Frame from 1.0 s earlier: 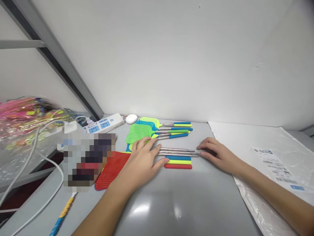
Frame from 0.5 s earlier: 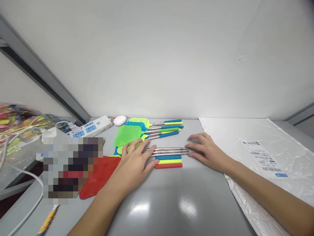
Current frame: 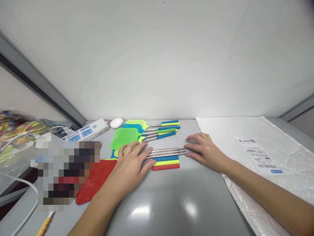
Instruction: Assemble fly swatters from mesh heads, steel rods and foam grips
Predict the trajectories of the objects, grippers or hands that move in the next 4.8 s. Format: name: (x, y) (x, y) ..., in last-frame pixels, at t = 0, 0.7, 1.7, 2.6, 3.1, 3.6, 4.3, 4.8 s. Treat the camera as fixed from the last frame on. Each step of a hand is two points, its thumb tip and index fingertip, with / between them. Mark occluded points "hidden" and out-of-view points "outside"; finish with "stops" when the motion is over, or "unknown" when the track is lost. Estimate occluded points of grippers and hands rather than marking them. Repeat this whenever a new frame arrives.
red foam grip: (166, 167) (166, 167) (166, 167) (166, 167) (166, 167) (166, 167) (167, 176) (165, 173)
yellow foam grip: (166, 163) (166, 163) (166, 163) (166, 163) (166, 163) (166, 163) (167, 171) (166, 168)
left hand: (152, 160)/(153, 151) (153, 160)/(154, 150) (146, 161)/(136, 158) (150, 162)/(143, 153) (150, 167)/(143, 154) (154, 172)/(144, 151) (162, 186)/(156, 146) (163, 173)/(162, 150)
right hand: (188, 153)/(185, 148) (188, 154)/(184, 148) (189, 155)/(184, 149) (189, 155)/(185, 149) (186, 168)/(184, 145) (182, 173)/(184, 141) (183, 168)/(181, 144) (184, 167)/(180, 149)

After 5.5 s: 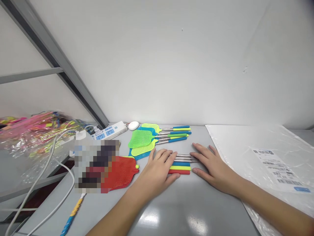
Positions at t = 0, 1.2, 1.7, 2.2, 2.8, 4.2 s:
green mesh swatter head: (141, 139) (141, 139) (142, 138) (171, 141) (178, 206) (155, 203)
green foam grip: (178, 136) (178, 136) (178, 135) (254, 155) (273, 229) outside
steel rod: (163, 136) hidden hidden (214, 145) (230, 210) (250, 221)
red foam grip: (178, 172) (178, 179) stops
yellow foam grip: (179, 168) (179, 174) stops
bunch of steel rods: (183, 158) (174, 170) stops
left hand: (179, 174)/(179, 155) (183, 186)/(179, 162) (180, 179)/(175, 166) (130, 180)/(144, 163) outside/(154, 178) (143, 196)/(147, 174)
right hand: (194, 169)/(190, 155) (158, 136)/(158, 137) (158, 135)/(158, 136) (201, 147)/(199, 148) (214, 207)/(209, 210) (235, 222)/(217, 219)

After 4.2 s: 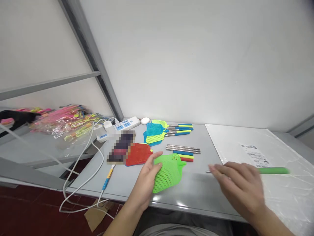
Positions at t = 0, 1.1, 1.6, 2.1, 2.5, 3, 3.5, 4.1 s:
green mesh swatter head: (167, 172) (138, 154) stops
green foam grip: (272, 170) (163, 136) (184, 154) (222, 184) (185, 176) (180, 175) (181, 180) (183, 183)
steel rod: (228, 172) hidden hidden (250, 171) (210, 182) (196, 188) (198, 190) (201, 192)
left hand: (163, 161)/(162, 152) (142, 173)/(145, 156) (142, 170)/(147, 160) (211, 188)/(209, 192) (176, 172)/(175, 176) (172, 168)/(170, 177) (176, 172)/(174, 179) (185, 183)/(180, 184)
right hand: (220, 175)/(210, 170) (153, 150)/(146, 150) (168, 145)/(161, 144) (262, 156)/(242, 163) (217, 176)/(209, 181) (193, 188)/(189, 190) (194, 188)/(190, 193) (194, 192)/(192, 197)

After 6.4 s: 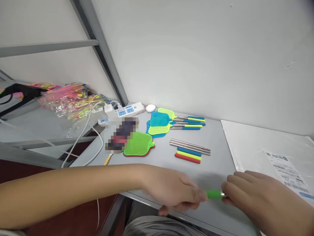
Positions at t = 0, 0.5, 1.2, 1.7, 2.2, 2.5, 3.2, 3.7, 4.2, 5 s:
green foam grip: (209, 195) (214, 213) outside (203, 183) (198, 164) (194, 158) (192, 160) stops
steel rod: (225, 195) (225, 209) (225, 232) (226, 157) (231, 137) (229, 139) (212, 143) (193, 142) (193, 142) hidden
left hand: (212, 204)/(189, 212) (196, 199)/(196, 195) outside (196, 178)/(196, 177) (194, 166)/(193, 164) (191, 161)/(192, 152) (198, 173)/(199, 151) (194, 168)/(195, 149) (192, 164)/(194, 146) (187, 146)/(184, 135)
right hand: (222, 200)/(232, 207) (218, 208)/(217, 226) (247, 227)/(244, 232) (242, 162)/(239, 162) (237, 145)/(235, 146) (235, 146)/(234, 147) (222, 147)/(217, 146) (196, 141)/(192, 142) (198, 145)/(192, 141) (215, 139)/(204, 132)

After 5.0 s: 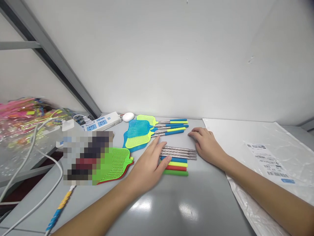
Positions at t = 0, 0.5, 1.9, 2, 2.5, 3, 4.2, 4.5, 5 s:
left hand: (170, 157)/(167, 144) (170, 158)/(168, 145) (180, 175)/(174, 147) (179, 179)/(174, 147) (176, 180)/(166, 146) (176, 177)/(168, 145) (176, 178)/(170, 145) (178, 182)/(173, 147) (175, 182)/(170, 144)
right hand: (200, 141)/(188, 135) (199, 143)/(187, 137) (184, 167)/(175, 149) (186, 161)/(176, 148) (191, 156)/(178, 145) (190, 155)/(178, 145) (187, 148)/(180, 140) (174, 137)/(170, 136) (152, 127)/(154, 129)

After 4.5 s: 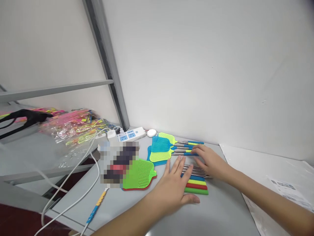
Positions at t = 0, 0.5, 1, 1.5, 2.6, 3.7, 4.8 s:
blue mesh swatter head: (161, 144) (161, 146) (177, 150) outside (151, 216) (136, 172) (141, 174)
steel rod with blue foam grip: (188, 147) (195, 150) (225, 147) (300, 231) (269, 201) (184, 162) (209, 232)
left hand: (201, 202)/(195, 166) (203, 198)/(194, 163) (173, 167)/(162, 148) (187, 219)/(186, 196) (146, 216)/(152, 192) (148, 203)/(150, 181) outside
right hand: (196, 157)/(191, 155) (173, 144)/(175, 146) (201, 152)/(197, 152) outside (226, 219)/(215, 216) (155, 180)/(147, 173) outside

